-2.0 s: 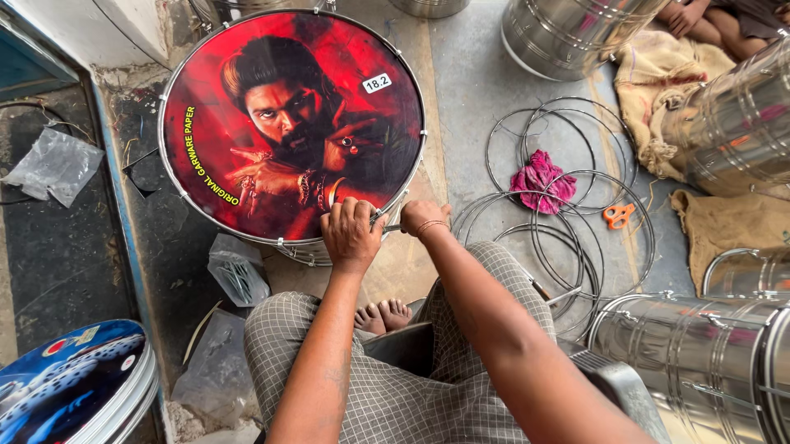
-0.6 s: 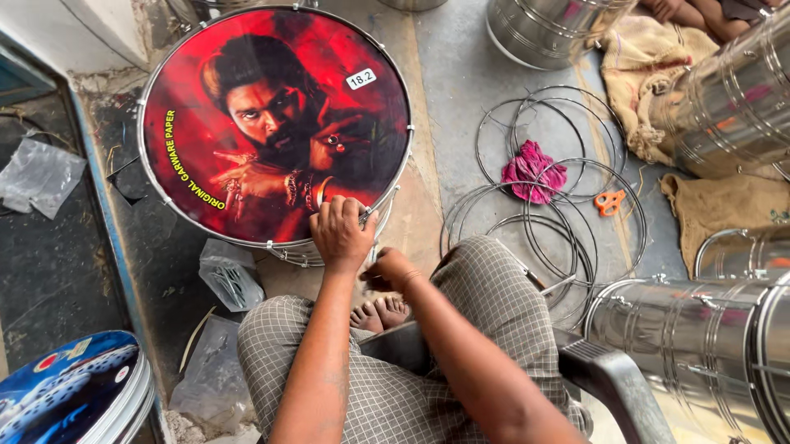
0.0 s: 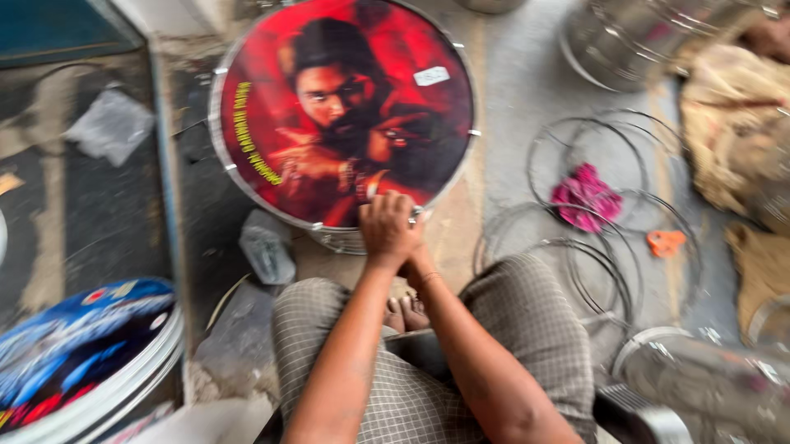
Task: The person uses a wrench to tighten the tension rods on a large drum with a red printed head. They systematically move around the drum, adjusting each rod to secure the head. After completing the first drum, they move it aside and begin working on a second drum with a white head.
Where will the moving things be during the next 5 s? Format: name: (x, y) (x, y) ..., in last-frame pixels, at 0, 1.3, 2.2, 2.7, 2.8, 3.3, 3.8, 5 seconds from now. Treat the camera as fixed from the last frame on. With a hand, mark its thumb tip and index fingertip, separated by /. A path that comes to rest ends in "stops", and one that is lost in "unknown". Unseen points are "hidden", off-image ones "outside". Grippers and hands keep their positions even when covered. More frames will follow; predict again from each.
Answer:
large steel drum with red printed head: (343, 121) (328, 126) (351, 133) (355, 142) (355, 142) (380, 129) (360, 141) (366, 128)
small metal wrench: hidden (407, 256) (446, 228) (449, 245) (447, 242) (447, 206) (435, 243) (435, 220)
left hand: (421, 214)/(406, 206) (418, 217)/(400, 210) (428, 222)/(413, 203) (365, 178)/(349, 174) (314, 172)/(276, 165) (298, 181)/(283, 173) (379, 221)/(359, 209) (420, 218)/(403, 199)
right hand: (392, 238)/(388, 239) (403, 265)/(406, 260) (444, 226)/(444, 220) (447, 240)/(445, 242) (447, 234)/(444, 236) (440, 213)/(441, 211) (435, 235)/(433, 235) (433, 232)/(441, 226)

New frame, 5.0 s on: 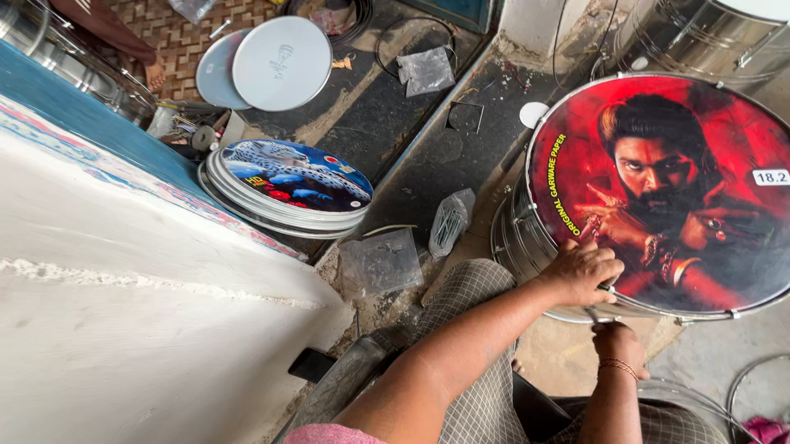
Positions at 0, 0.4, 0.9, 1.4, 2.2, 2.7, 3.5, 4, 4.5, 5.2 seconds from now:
large steel drum with red printed head: (660, 200) (646, 198) (649, 196) (659, 207) (646, 193) stops
small metal wrench: (599, 321) (543, 321) (550, 321) (557, 321) hidden hidden (537, 311) (577, 319) (574, 319) (569, 321)
left hand: (609, 304)/(610, 277) (600, 304)/(597, 278) (599, 303)/(593, 279) (601, 306)/(602, 280) (596, 300)/(590, 278) stops
right hand: (589, 328)/(599, 330) (538, 330)/(534, 326) (539, 303)/(533, 295) (551, 290)/(548, 289) (527, 298)/(532, 289) (535, 293)/(532, 286) (535, 308)/(539, 301) (580, 324)/(583, 326) (541, 293)/(537, 286) (563, 322)/(562, 325)

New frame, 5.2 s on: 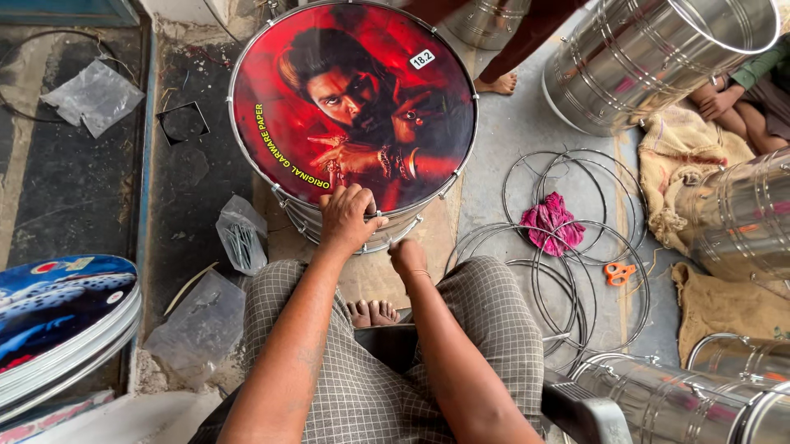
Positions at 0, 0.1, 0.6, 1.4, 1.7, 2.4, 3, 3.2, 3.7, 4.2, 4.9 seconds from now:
large steel drum with red printed head: (353, 116) (350, 117) (354, 116) (370, 112) (369, 118) (367, 122) (361, 128) (362, 126) (367, 133) (359, 123) (364, 114)
small metal wrench: (393, 245) (379, 257) (365, 255) (392, 236) (423, 229) (469, 181) (386, 273) (381, 276) (396, 262) (484, 159) (477, 164)
left hand: (387, 223)/(368, 212) (385, 221)/(367, 211) (387, 223)/(369, 212) (398, 217)/(380, 197) (308, 138)/(293, 132) (306, 200)/(297, 197) (381, 235)/(379, 213) (381, 232)/(378, 211) (253, 187)/(230, 179) (267, 180)/(219, 180) (221, 170)/(183, 175)
right hand: (389, 250)/(391, 252) (376, 260)/(376, 259) (355, 252)/(357, 248) (389, 233)/(390, 244) (424, 214)/(419, 221) (468, 176)/(461, 179) (386, 263)/(386, 262) (381, 266)/(380, 264) (390, 261)/(388, 261) (473, 151)/(481, 160) (465, 161)/(465, 165)

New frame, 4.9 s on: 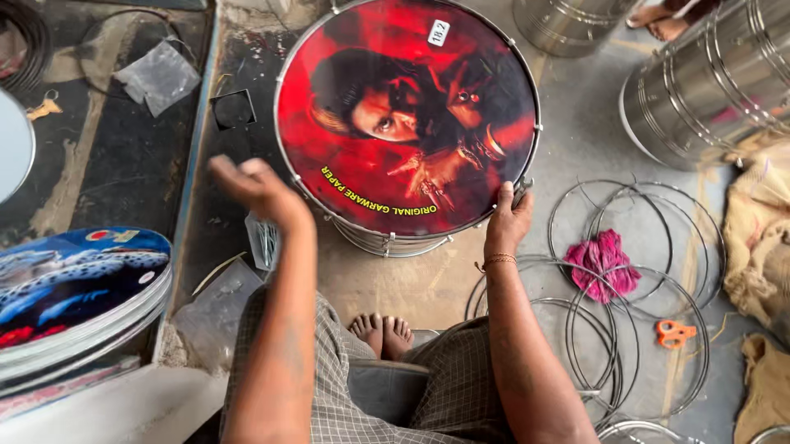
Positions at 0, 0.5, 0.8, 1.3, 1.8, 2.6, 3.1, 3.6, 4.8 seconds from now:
large steel drum with red printed head: (407, 121) (409, 110) (418, 127) (391, 121) (398, 123) (404, 124) (401, 125) (400, 134) (396, 130)
small metal wrench: (521, 190) (530, 189) (479, 253) (374, 267) (385, 260) (360, 276) (416, 259) hidden hidden
left hand: (251, 163)/(216, 160) (350, 176)/(337, 163) (382, 233)/(378, 219) (405, 247)/(389, 231) stops
right hand: (508, 185)/(507, 189) (522, 188)/(515, 195) (489, 242)/(473, 245) (368, 270)/(370, 265) (379, 261)/(378, 261) (364, 249)/(360, 243) (412, 269)/(413, 269) (366, 256)/(363, 253) (367, 249)/(365, 241)

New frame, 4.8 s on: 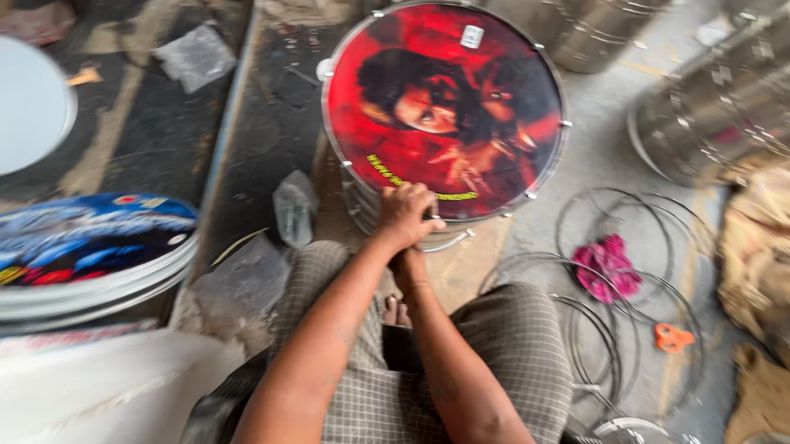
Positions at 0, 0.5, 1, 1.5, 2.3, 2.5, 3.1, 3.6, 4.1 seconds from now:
large steel drum with red printed head: (444, 117) (457, 116) (466, 115) (448, 133) (449, 129) (458, 125) (467, 129) stops
small metal wrench: hidden (422, 256) (494, 223) (533, 218) (394, 271) (397, 269) (412, 264) (423, 260) (421, 267)
left hand: (443, 229)/(430, 212) (451, 211)/(436, 199) (359, 133)/(346, 137) (379, 192)/(356, 184) (410, 235)/(397, 217) (439, 239)/(427, 222) (451, 245)/(443, 226) stops
right hand: (397, 235)/(394, 228) (419, 260)/(416, 264) (487, 211)/(488, 221) (526, 207)/(527, 207) (393, 272)/(388, 273) (392, 271)/(385, 269) (405, 250)/(400, 246) (417, 259)/(414, 260) (418, 270)/(418, 271)

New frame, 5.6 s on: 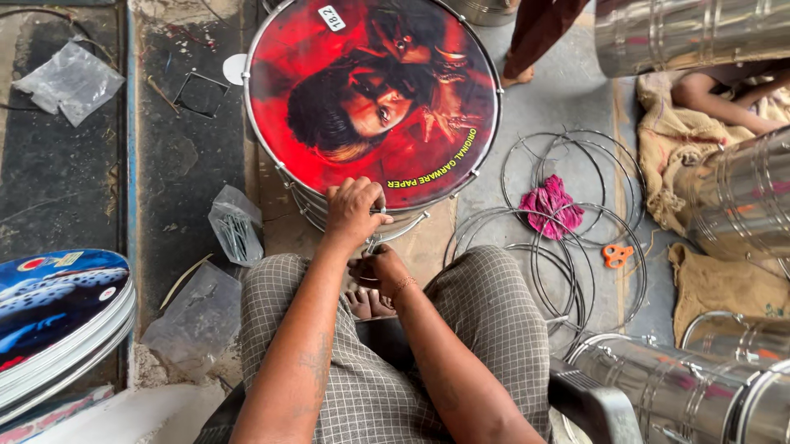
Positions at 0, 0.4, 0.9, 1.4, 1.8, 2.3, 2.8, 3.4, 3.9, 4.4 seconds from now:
large steel drum with red printed head: (373, 104) (370, 102) (369, 106) (371, 108) (368, 106) (368, 106) (374, 102) (376, 105) (380, 119) (370, 138)
small metal wrench: (369, 250) (374, 249) (380, 248) (385, 239) (389, 231) (366, 248) (394, 241) (430, 232) (457, 215) (496, 176)
left hand: (393, 221)/(378, 204) (392, 225)/(378, 204) (391, 225)/(376, 207) (391, 224)/(376, 208) (391, 223)/(377, 207) (392, 225)/(376, 208) (393, 222)/(379, 207) (305, 145)/(288, 138) (273, 146)/(267, 158) (331, 219)/(317, 227)
right hand: (365, 257)/(366, 253) (357, 238)/(350, 233) (382, 255)/(380, 253) (347, 238)/(353, 228) (406, 235)/(408, 229) (351, 248)/(350, 242) (353, 233)/(347, 231) (430, 228)/(426, 239) (450, 203)/(449, 208) (489, 185)/(481, 185)

